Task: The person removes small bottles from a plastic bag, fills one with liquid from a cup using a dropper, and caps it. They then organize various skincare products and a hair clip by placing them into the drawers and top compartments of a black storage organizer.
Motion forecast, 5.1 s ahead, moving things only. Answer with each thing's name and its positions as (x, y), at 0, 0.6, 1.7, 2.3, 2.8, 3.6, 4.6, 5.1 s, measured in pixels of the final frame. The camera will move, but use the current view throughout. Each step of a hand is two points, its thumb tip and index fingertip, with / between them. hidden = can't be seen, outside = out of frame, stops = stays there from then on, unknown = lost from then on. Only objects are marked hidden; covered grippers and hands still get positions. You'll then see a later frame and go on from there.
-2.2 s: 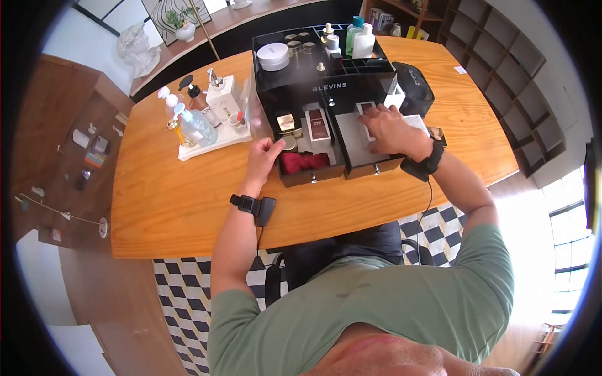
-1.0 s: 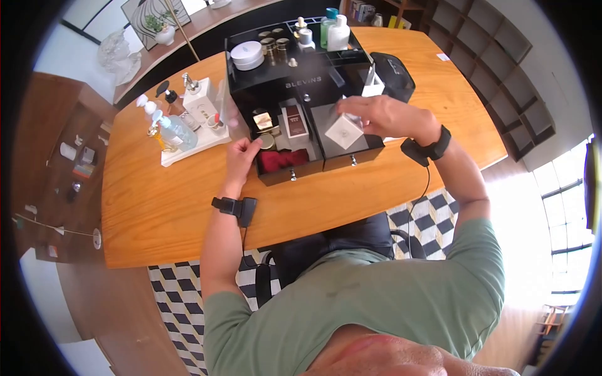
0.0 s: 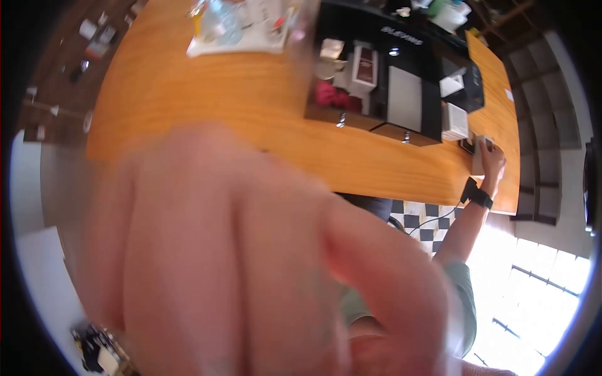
red bow hair clip: (337, 97) (337, 97) (337, 97) (337, 97) (326, 95) (345, 142) (324, 150) (324, 150)
left hand: (198, 366)/(179, 327) (153, 259)/(154, 237) (92, 224)/(115, 206) (301, 22)/(284, 40) (321, 68)/(301, 73) (321, 69)/(300, 76) stops
right hand: (480, 140)/(488, 145) (495, 126)/(503, 130) (414, 130)/(417, 117) (366, 89)/(356, 75) (342, 105)/(341, 92) (362, 149)/(365, 135) (381, 109)/(394, 97) (381, 120)/(395, 110)

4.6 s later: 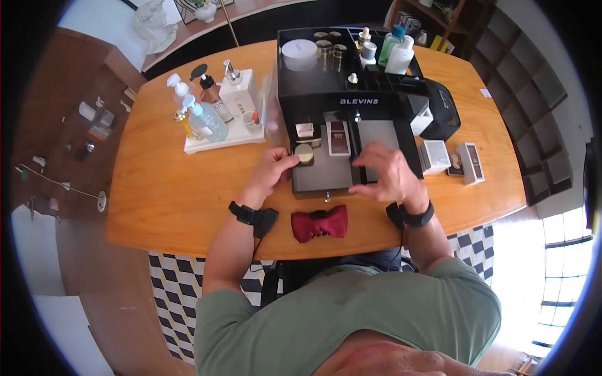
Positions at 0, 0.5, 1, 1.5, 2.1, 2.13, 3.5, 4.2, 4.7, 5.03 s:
small round gold-lidded jar: (304, 153) (304, 153) (304, 153) (302, 155) hidden hidden (437, 194) hidden hidden hidden
right hand: (355, 180)/(363, 167) (358, 189)/(368, 176) (356, 174)/(355, 156) (319, 166)/(305, 153) (315, 164)/(307, 155) (314, 163)/(307, 155) (435, 200)/(440, 194) (374, 171)/(370, 148) (340, 156)/(327, 147) (335, 150)/(332, 149)

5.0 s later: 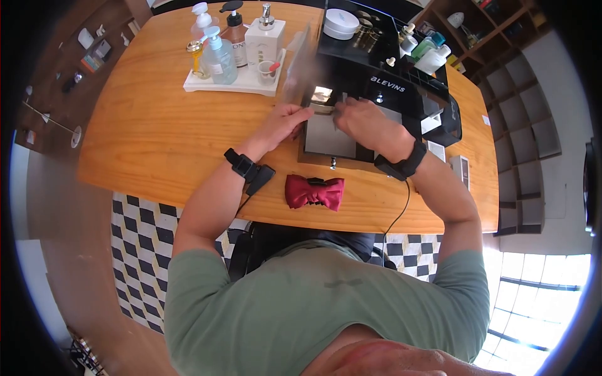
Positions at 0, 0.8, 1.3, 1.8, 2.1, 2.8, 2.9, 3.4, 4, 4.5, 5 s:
white and maroon carton: (344, 108) (349, 107) (345, 121) (399, 142) (451, 182) (467, 203) (462, 203) (448, 204) stops
right hand: (349, 123)/(346, 121) (351, 129)/(344, 128) (356, 136)/(335, 130) (401, 167)/(397, 139) (441, 199)/(459, 180) (470, 196)/(477, 193) (465, 194)/(471, 191) (448, 190)/(455, 188) (433, 160)/(441, 155) (343, 136)/(340, 112) (326, 129)/(314, 98)

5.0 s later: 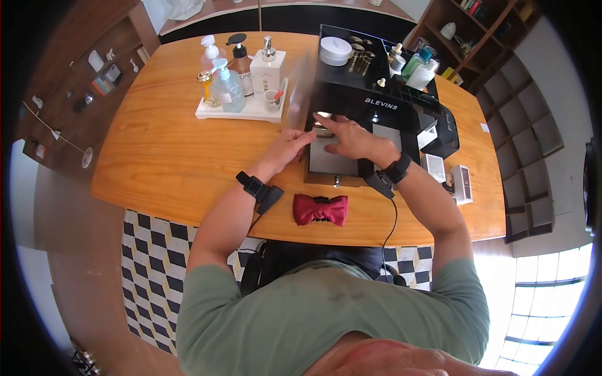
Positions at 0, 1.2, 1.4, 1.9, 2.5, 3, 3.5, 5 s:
small shiny cube container: (323, 119) (339, 129) (369, 157) (370, 201) (363, 202) (359, 205) stops
square gold mirrored jar: (323, 132) (323, 132) (323, 132) (323, 132) (323, 132) (323, 132) (322, 125) (312, 145)
right hand: (328, 150)/(315, 122) (353, 173)/(342, 126) (383, 205)/(378, 155) (374, 235)/(372, 204) (368, 228)/(368, 201) (374, 185)/(372, 166) (335, 150)/(325, 124) (327, 154)/(318, 157)

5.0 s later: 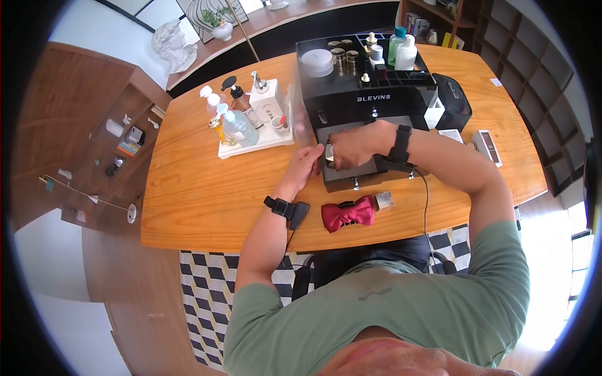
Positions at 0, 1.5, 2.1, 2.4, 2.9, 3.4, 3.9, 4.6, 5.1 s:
red bow hair clip: (348, 213) (348, 213) (348, 213) (348, 213) (348, 213) (348, 213) (352, 211) (366, 196) (377, 193)
small shiny cube container: (383, 200) (383, 200) (383, 200) (383, 200) (383, 200) (383, 200) (383, 200) (386, 200) (396, 194)
square gold mirrored jar: (332, 154) (412, 201) (418, 198) (418, 198) (418, 198) (418, 198) (418, 196) (419, 183) (423, 180)
black drawer with grey lining: (350, 164) (350, 164) (349, 146) (346, 140) (346, 133) stops
black drawer with grey lining: (400, 153) (400, 153) (400, 153) (404, 143) (398, 128) stops
left hand: (320, 144)/(316, 162) (325, 161)/(309, 162) (330, 177)/(325, 164) (329, 157)/(323, 144) (321, 151)/(321, 149) (324, 157)/(326, 143) (344, 226)/(356, 198) (376, 212)/(380, 180) (388, 202)/(393, 183)
right hand: (347, 159)/(340, 164) (429, 215)/(420, 218) (428, 199)/(423, 193) (426, 186)/(422, 171) (414, 163)/(411, 133) (414, 165)/(412, 137) (417, 211)/(417, 180) (421, 199)/(429, 167) (425, 196)/(433, 167)

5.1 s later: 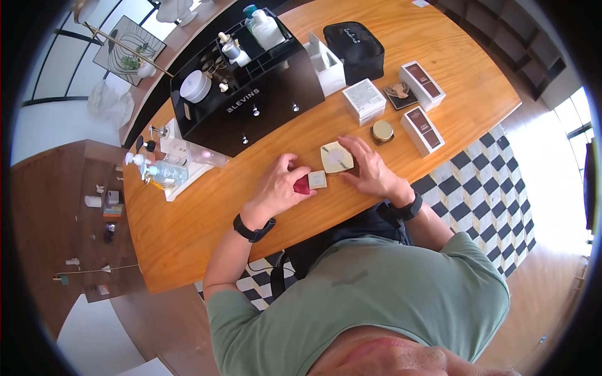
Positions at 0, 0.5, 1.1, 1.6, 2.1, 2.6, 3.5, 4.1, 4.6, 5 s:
red bow hair clip: (300, 184) (301, 170) (287, 180) stops
small shiny cube container: (317, 180) (317, 162) stops
round white jar: (195, 86) (195, 86) (194, 86) (195, 87) (174, 135) (238, 197) stops
small gold-capped bottle: (210, 70) (210, 70) (210, 70) (210, 70) (210, 70) (210, 70) (210, 70) (209, 72) (209, 77) (156, 136)
left hand: (310, 192)/(307, 171) (312, 181)/(303, 159) (194, 82)/(182, 75) (201, 92)/(185, 83) (181, 154)/(163, 122) (244, 210)/(229, 183) (209, 142)/(198, 133) (211, 79)/(208, 66) (208, 81)/(202, 71) (158, 145)/(148, 128)

